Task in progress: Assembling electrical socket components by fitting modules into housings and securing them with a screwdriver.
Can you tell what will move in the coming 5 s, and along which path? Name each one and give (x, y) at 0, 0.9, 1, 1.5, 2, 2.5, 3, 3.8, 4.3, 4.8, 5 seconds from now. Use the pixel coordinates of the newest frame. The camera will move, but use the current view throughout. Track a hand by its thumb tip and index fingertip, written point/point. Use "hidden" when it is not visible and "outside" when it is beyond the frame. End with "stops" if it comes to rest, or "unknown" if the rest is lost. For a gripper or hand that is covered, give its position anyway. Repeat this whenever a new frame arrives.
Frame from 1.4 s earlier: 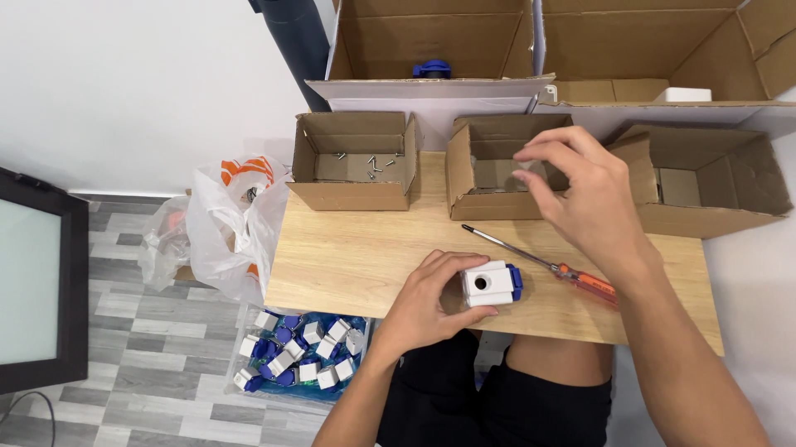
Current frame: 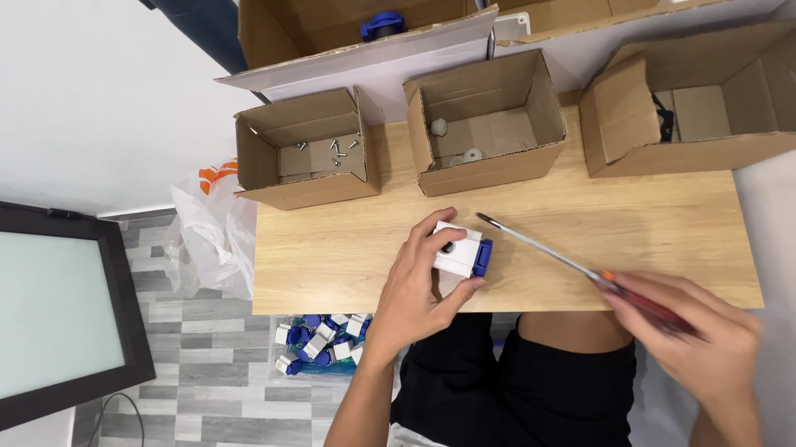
orange-handled screwdriver: (597, 278) (604, 333) (610, 333) (604, 330) (618, 323) (610, 322) (625, 308) (621, 311) (615, 315) (625, 316) (622, 308)
right hand: (609, 295)/(618, 278) (624, 361)/(627, 329) (633, 366)/(630, 330) (635, 360)/(622, 326) (645, 359)/(668, 322) (682, 317)/(647, 323) (675, 343)/(697, 318) (688, 340)/(688, 310) (707, 328)/(669, 293) (686, 356)/(696, 324) (708, 362)/(707, 336)

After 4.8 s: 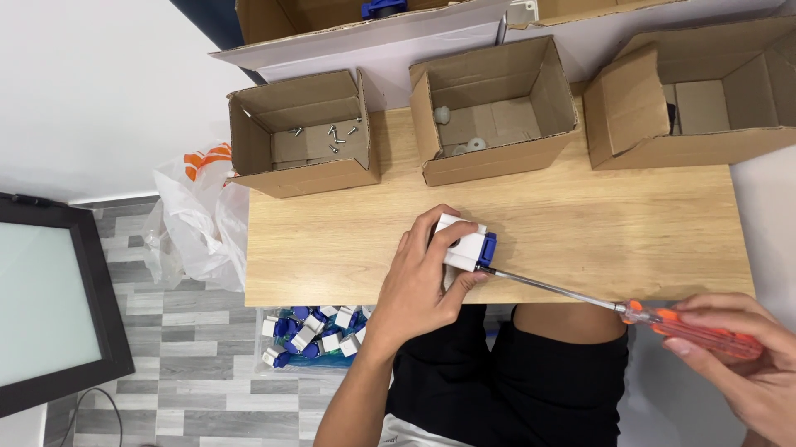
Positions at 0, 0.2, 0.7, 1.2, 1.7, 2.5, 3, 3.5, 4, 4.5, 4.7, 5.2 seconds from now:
orange-handled screwdriver: (619, 308) (618, 300) (616, 307) (615, 304) (614, 315) (612, 311) (623, 309) (610, 319) (619, 307) (611, 319) (622, 317) (626, 293)
left hand: (482, 271)/(472, 227) (481, 272)/(471, 227) (482, 272)/(474, 226) (482, 273)/(473, 227) (483, 273)/(472, 227) (481, 272)/(473, 225) (483, 271)/(474, 224) (481, 272)/(472, 224) (481, 272)/(471, 225) (481, 274)/(471, 225) (481, 273)/(471, 226) (418, 283)/(425, 212)
right hand: (679, 347)/(689, 316) (701, 352)/(701, 327) (697, 313)/(663, 304) (679, 350)/(691, 341) (705, 324)/(658, 302) (717, 328)/(667, 296) (688, 351)/(695, 325) (699, 331)/(651, 317) (685, 349)/(696, 327) (689, 334)/(656, 320) (694, 355)/(688, 326) (694, 339)/(688, 308)

